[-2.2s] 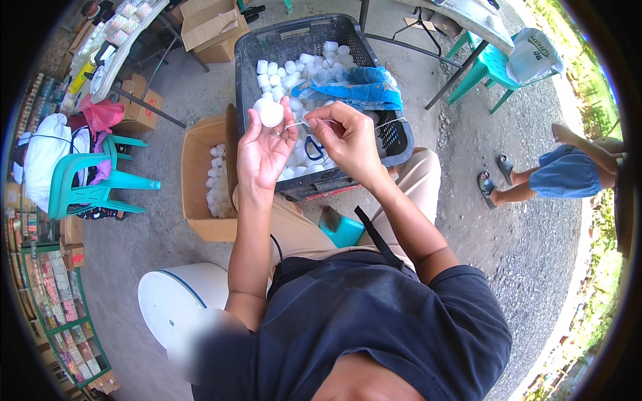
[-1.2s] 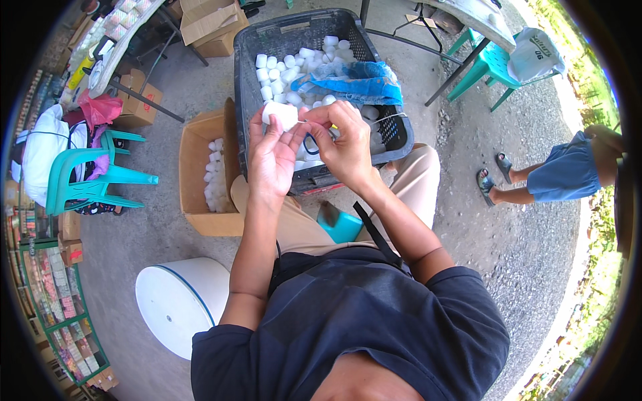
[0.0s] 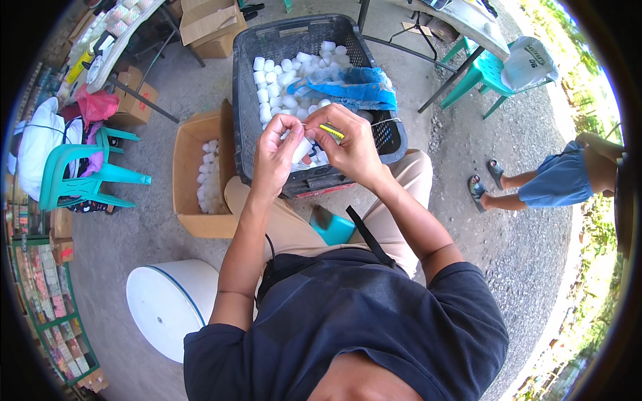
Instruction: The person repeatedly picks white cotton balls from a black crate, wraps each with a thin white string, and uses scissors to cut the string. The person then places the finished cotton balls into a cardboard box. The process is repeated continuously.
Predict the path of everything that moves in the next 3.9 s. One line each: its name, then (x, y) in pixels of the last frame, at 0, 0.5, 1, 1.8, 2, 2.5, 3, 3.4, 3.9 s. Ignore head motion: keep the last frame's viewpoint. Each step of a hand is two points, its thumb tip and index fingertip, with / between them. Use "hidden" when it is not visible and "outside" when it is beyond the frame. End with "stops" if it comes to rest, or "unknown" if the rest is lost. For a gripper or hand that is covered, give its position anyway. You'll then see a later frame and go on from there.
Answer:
white cylindrical ball: (299, 149) (290, 141) (290, 143) (303, 141) (302, 143) (300, 145) (319, 164) stops
thin white string: (305, 131) (307, 127) (315, 125) (324, 124) (323, 126) (324, 132) (329, 139) stops
left hand: (300, 126)/(303, 129) (308, 129)/(303, 130) (313, 128)/(307, 123) (322, 126)/(318, 122) (321, 131)/(315, 130) (321, 136)/(314, 133) (325, 136)/(326, 141) (325, 133)/(329, 136) (315, 134)/(328, 129)
right hand: (315, 133)/(315, 129) (315, 130)/(314, 125) (317, 126)/(317, 126) (327, 128)/(327, 128) (326, 129)/(326, 129) (328, 131)/(328, 130) (332, 138)/(337, 134) stops

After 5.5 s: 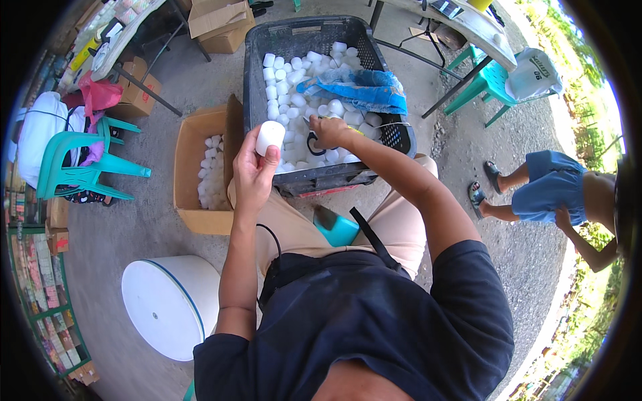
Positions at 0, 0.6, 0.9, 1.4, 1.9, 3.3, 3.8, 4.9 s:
white cylindrical ball: (270, 137) (293, 136) (299, 133) (304, 138) (248, 115) hidden hidden hidden
blue-handled scissors: (314, 140) (384, 91) (411, 99) (385, 112) (344, 150) (308, 144) stops
blue cloth: (363, 91) (363, 91) (363, 91) (363, 91) (363, 91) (364, 93) (354, 67) (369, 90)
thin white string: hidden hidden hidden hidden (277, 136) (250, 152) hidden hidden
left hand: (276, 144)/(272, 127) (300, 142)/(296, 126) (308, 143)/(297, 121) (312, 147)/(301, 123) (243, 121)/(262, 101) (215, 110)/(224, 108) (325, 102)/(317, 93) (290, 82)/(302, 87)
right hand: (316, 140)/(316, 123) (376, 99)/(378, 67) (370, 115)/(380, 79) (352, 129)/(361, 91) (336, 160)/(322, 147) (335, 93)/(337, 82) (362, 47)/(356, 44) (315, 93)/(307, 82)

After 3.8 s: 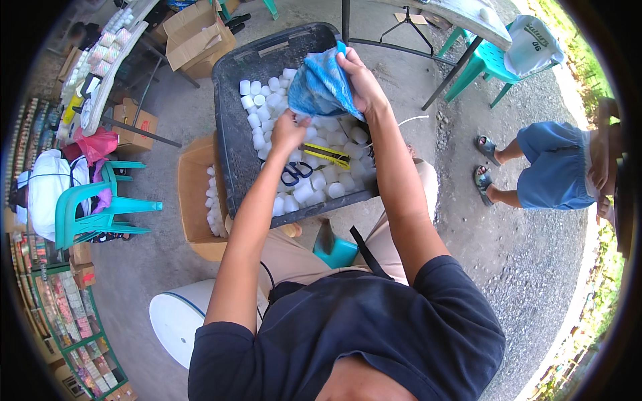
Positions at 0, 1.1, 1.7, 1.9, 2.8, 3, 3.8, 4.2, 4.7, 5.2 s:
white cylindrical ball: hidden hidden (260, 146) (256, 151) (248, 155) (252, 161) (252, 173) (254, 180) (257, 183) (260, 189)
yellow utility knife: (326, 154) (326, 154) hidden hidden (311, 180) (318, 176) (313, 184) (310, 188) (316, 187) (316, 188)
blue cloth: (324, 85) (338, 116) (349, 116) stops
left hand: (308, 121)/(299, 113) (260, 117)/(274, 119) (242, 131)/(265, 146) (237, 139)/(261, 143) (226, 153)/(254, 146) (229, 159)/(256, 153) (230, 176)/(254, 164) (231, 189)/(250, 166) (228, 189)/(256, 170) (227, 186)/(270, 179)
right hand: (332, 58)/(324, 55) (280, 131)/(272, 119) (310, 143)/(309, 129) (314, 143)/(314, 130) (310, 181)/(300, 156) (311, 178)/(300, 161) (315, 204)/(306, 180) (302, 206)/(297, 184) stops

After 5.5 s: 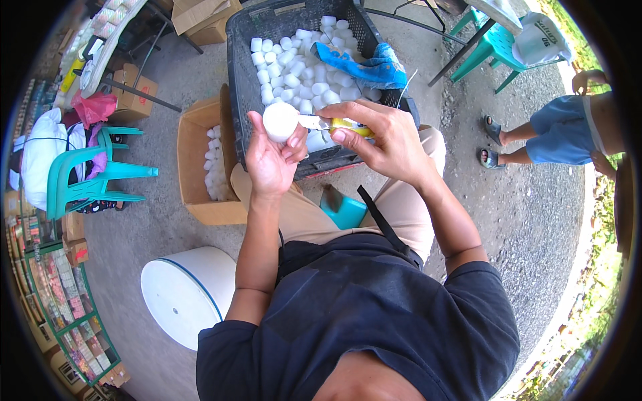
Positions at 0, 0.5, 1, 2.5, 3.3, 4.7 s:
white cylindrical ball: (281, 121) (289, 133) (302, 132) (289, 112) (250, 116) (264, 102)
yellow utility knife: (341, 124) (342, 125) (345, 114) (349, 117) (308, 100) (308, 100)
thin white string: hidden hidden hidden (268, 135) (280, 126) (354, 63)
left hand: (243, 113)/(292, 119) (253, 109)/(299, 125) (274, 106)/(317, 128) (303, 125)/(284, 97) (233, 102)/(252, 104) (267, 101)/(260, 87)
right hand: (337, 135)/(330, 115) (339, 137)/(331, 115) (343, 128)/(336, 107) (341, 124)/(337, 106) (289, 132)/(295, 120) (343, 11)/(351, 18)

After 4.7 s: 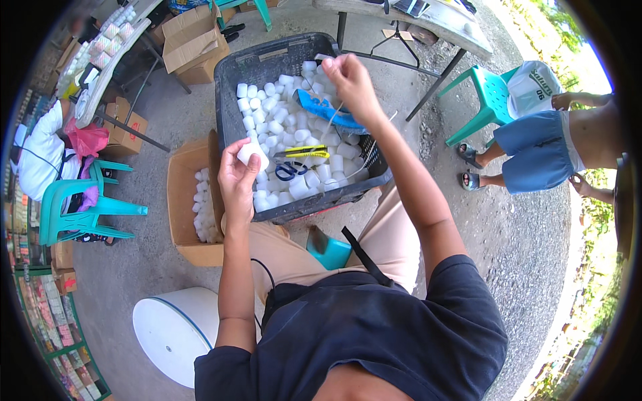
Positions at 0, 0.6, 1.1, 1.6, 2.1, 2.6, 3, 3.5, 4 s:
white cylindrical ball: (253, 156) (242, 153) (279, 152) (279, 154) (261, 138) (230, 130) (230, 136) (247, 155) (231, 147)
thin white string: (334, 115) (313, 131) (350, 123) hidden hidden hidden hidden hidden hidden
thin metal rod: hidden hidden hidden (313, 87) (306, 25) (246, 129) (257, 139) (268, 162) (269, 163)
left hand: (255, 155)/(249, 141) (226, 147)/(235, 141) (286, 128)/(287, 132) (284, 132)/(284, 136) (246, 131)/(261, 126) (210, 129)/(227, 116) (220, 138)/(216, 125) (229, 130)/(237, 139) (200, 137)/(212, 132)
right hand: (324, 64)/(331, 70) (279, 94)/(276, 98) (324, 66)/(319, 68) (315, 80)/(316, 80) (305, 34)/(308, 35) (267, 131)/(261, 126) (261, 152)/(270, 130) (292, 169)/(292, 166) (310, 176)/(310, 176)

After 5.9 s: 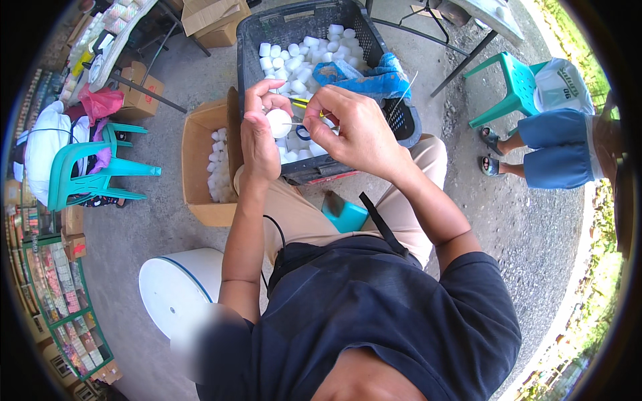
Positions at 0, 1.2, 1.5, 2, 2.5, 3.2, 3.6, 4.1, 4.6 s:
white cylindrical ball: (278, 123) (287, 123) (287, 119) (293, 119) (291, 114) (302, 118) (307, 129) (309, 134) (302, 137)
thin white string: hidden (309, 115) (312, 118) (317, 120) (318, 118) (326, 132) (323, 145) (314, 156) (316, 116)
left hand: (245, 115)/(281, 82) (304, 135)/(275, 101) (302, 130)/(281, 105) (300, 129)/(287, 103) (303, 126)/(278, 98) (309, 127)/(287, 101) (312, 128)/(315, 108) (306, 115)/(315, 114) (314, 116)/(313, 116)
right hand: (315, 126)/(318, 116) (319, 117)/(313, 109) (325, 121)/(322, 113) (326, 121)/(328, 116) (326, 123)/(331, 116) (325, 127)/(332, 121) (337, 115)/(324, 106) (324, 116)/(328, 111) (329, 116)/(331, 110)

